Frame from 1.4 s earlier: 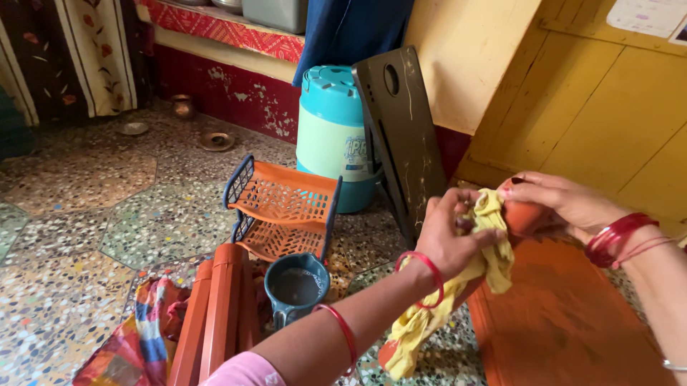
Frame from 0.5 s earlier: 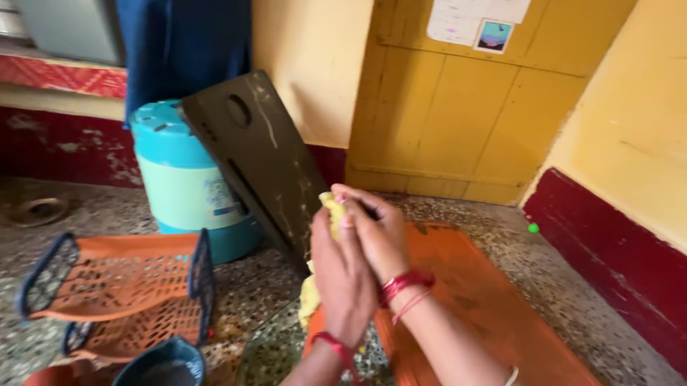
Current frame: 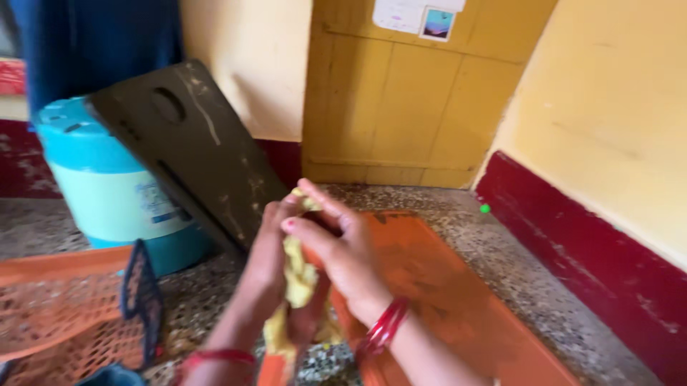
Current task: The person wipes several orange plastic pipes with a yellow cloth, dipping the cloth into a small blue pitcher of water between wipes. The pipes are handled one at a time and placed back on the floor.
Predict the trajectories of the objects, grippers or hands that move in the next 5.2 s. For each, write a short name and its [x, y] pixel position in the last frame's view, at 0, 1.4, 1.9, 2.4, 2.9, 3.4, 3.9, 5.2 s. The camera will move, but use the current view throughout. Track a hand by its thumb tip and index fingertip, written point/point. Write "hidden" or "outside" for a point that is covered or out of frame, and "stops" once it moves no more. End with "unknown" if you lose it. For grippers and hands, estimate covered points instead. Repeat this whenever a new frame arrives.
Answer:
orange plastic pipe: [303, 311] [300, 328] [328, 329] [336, 338] [310, 326] [309, 344] [406, 262] [530, 266]
yellow cloth: [295, 279] [305, 279] [324, 311] [307, 345] [310, 330] [284, 369] [351, 335] [349, 363]
left hand: [283, 202]/[307, 205] [363, 284]/[302, 240] [363, 333]/[321, 294] [361, 373]/[310, 327] [355, 327]/[322, 260] [325, 383]/[294, 333] [397, 349]/[351, 299] [393, 322]/[379, 279]
right hand: [292, 227]/[300, 185] [307, 231]/[312, 229] [345, 245]/[343, 233] [361, 252]/[365, 242] [311, 257]/[312, 246] [322, 267]/[325, 242] [390, 244]/[402, 229] unknown

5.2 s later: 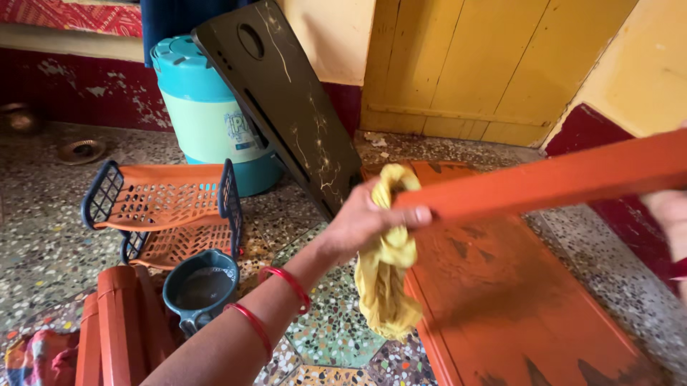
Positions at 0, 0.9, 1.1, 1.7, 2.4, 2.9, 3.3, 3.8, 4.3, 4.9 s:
orange plastic pipe: [564, 180] [551, 139] [547, 149] [482, 113] [385, 180] [364, 224] [410, 234] [385, 262] [385, 260] [378, 263]
yellow cloth: [386, 252] [367, 227] [364, 230] [389, 211] [319, 152] [321, 200] [348, 206] [356, 241] [368, 235] [350, 228]
left hand: [427, 218]/[419, 193] [360, 153]/[358, 180] [369, 176]/[361, 202] [400, 189]/[402, 196] [382, 28]/[338, 24] [380, 94]/[369, 69] [451, 161]/[419, 117] [432, 186]/[423, 154] [402, 129]/[409, 148] [364, 144]/[364, 157]

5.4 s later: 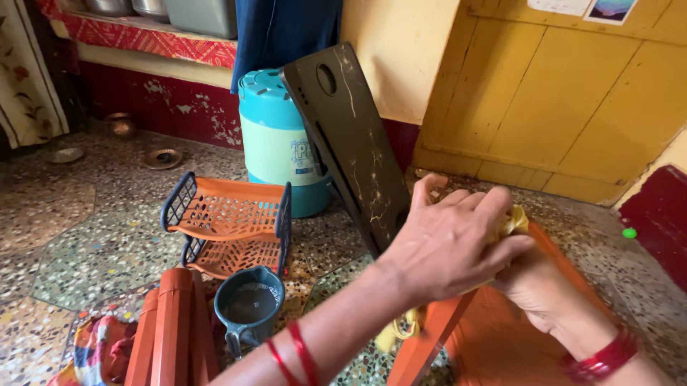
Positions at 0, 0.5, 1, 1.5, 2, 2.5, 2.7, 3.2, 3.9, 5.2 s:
orange plastic pipe: [449, 306] [437, 305] [439, 313] [423, 296] [501, 293] [502, 298] [448, 304] [483, 294] [498, 294] [415, 286]
yellow cloth: [451, 257] [392, 254] [382, 257] [336, 320] outside outside [331, 360] outside [369, 380] [341, 313]
left hand: [530, 239]/[490, 224] [524, 224]/[487, 203] [497, 265]/[459, 270] [422, 216]/[387, 233] [421, 334]/[412, 310] [430, 364]/[433, 325] [420, 315]/[417, 304] [418, 360]/[415, 331] [407, 323]/[418, 295] [378, 238]/[365, 240]
right hand: [470, 267]/[466, 237] [461, 266]/[458, 238] [449, 281]/[454, 239] [383, 290]/[405, 222] [429, 325]/[401, 268] [446, 336]/[405, 291] [438, 323]/[404, 274] [428, 343]/[395, 296] [418, 317]/[402, 266] [438, 248]/[442, 230]

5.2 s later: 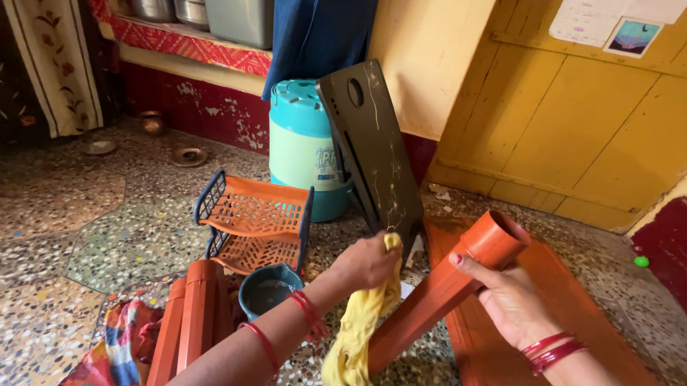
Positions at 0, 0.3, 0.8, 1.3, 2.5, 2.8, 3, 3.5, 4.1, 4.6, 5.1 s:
orange plastic pipe: [438, 295] [431, 301] [459, 287] [439, 272] [478, 294] [466, 293] [465, 291] [470, 273] [498, 261] [522, 295] [520, 300]
yellow cloth: [363, 316] [431, 248] [466, 291] [421, 305] [487, 308] [471, 290] [469, 296] [462, 297] [460, 314] [448, 350] outside
left hand: [404, 247]/[389, 248] [442, 187]/[438, 200] [491, 281]/[456, 246] [448, 312]/[431, 271] [527, 337]/[480, 234] [498, 288]/[471, 234] [502, 295]/[471, 239] [484, 313]/[458, 268] [477, 329]/[448, 280] [461, 375]/[436, 320] outside/[410, 359]
right hand: [463, 259]/[466, 244] [498, 230]/[492, 221] [487, 239]/[489, 234] [444, 246]/[460, 222] [499, 243]/[508, 238] [482, 239]/[496, 229] [478, 239]/[487, 228] [471, 255]/[488, 233] [475, 261]/[482, 250] [559, 244]/[563, 248] [582, 247]/[588, 255]

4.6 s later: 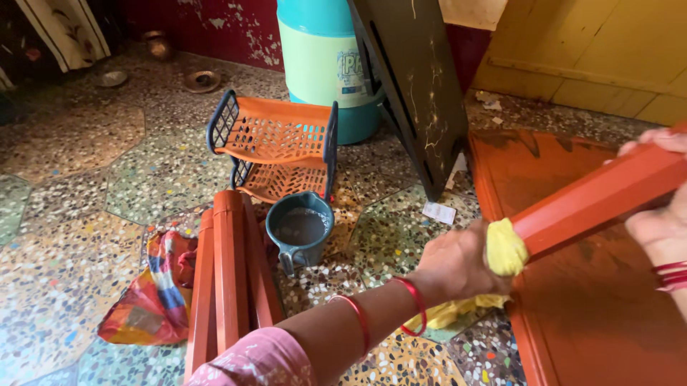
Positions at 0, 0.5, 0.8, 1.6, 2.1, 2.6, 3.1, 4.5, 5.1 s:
orange plastic pipe: [596, 202] [591, 208] [572, 186] [591, 114] [571, 101] [555, 109] [548, 141] [441, 147] [449, 153]
yellow cloth: [494, 263] [441, 299] [430, 298] [434, 274] [513, 207] [444, 195] [401, 82] [355, 234] [355, 234]
multicolored checked cloth: [152, 292] [152, 292] [152, 292] [152, 292] [152, 292] [152, 292] [152, 292] [150, 271] [186, 243]
left hand: [509, 287]/[482, 232] [468, 298]/[449, 271] [450, 285]/[432, 269] [442, 253]/[444, 229] [509, 210]/[512, 174] [449, 152]/[442, 135] [411, 58]/[404, 52] [198, 244]/[157, 248] [186, 215]/[175, 220]
right hand: [661, 135]/[667, 141] outside [651, 122]/[667, 102] [517, 177]/[532, 153] [516, 179]/[516, 170] [498, 191]/[503, 173] [509, 192]/[523, 182] [399, 233]/[405, 208] [406, 228]/[413, 206]

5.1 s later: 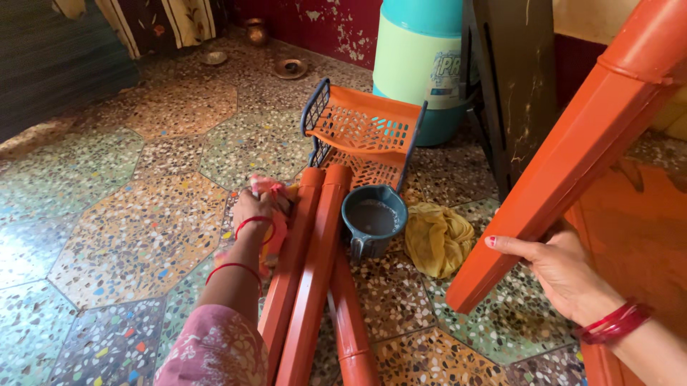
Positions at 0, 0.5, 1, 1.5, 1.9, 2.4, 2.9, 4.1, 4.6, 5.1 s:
orange plastic pipe: [558, 172] [569, 173] [570, 168] [559, 166] [557, 169] [563, 169] [561, 175] [518, 186] stops
multicolored checked cloth: [263, 220] [268, 199] [266, 168] [278, 218] [306, 221] [262, 170] [280, 216] [298, 245] [290, 246] [304, 228]
orange plastic pipe: [284, 273] [284, 273] [284, 273] [284, 273] [284, 273] [284, 273] [244, 281] [271, 310] stops
orange plastic pipe: [315, 277] [315, 277] [315, 277] [315, 277] [315, 277] [315, 277] [291, 298] [310, 311] stops
left hand: [265, 194]/[254, 197] [249, 170]/[256, 169] [228, 149]/[238, 147] [273, 202]/[281, 214] [290, 220]/[288, 222] [241, 170]/[242, 177] [264, 191]/[232, 203] [300, 213]/[292, 235] [294, 209]/[289, 226] [315, 182]/[318, 189]
right hand: [495, 242]/[502, 221] [505, 237]/[510, 219] [508, 237]/[514, 217] [500, 235]/[509, 211] [498, 236]/[504, 217] [502, 239]/[506, 223] [503, 241]/[507, 225] [467, 251]/[477, 224] stops

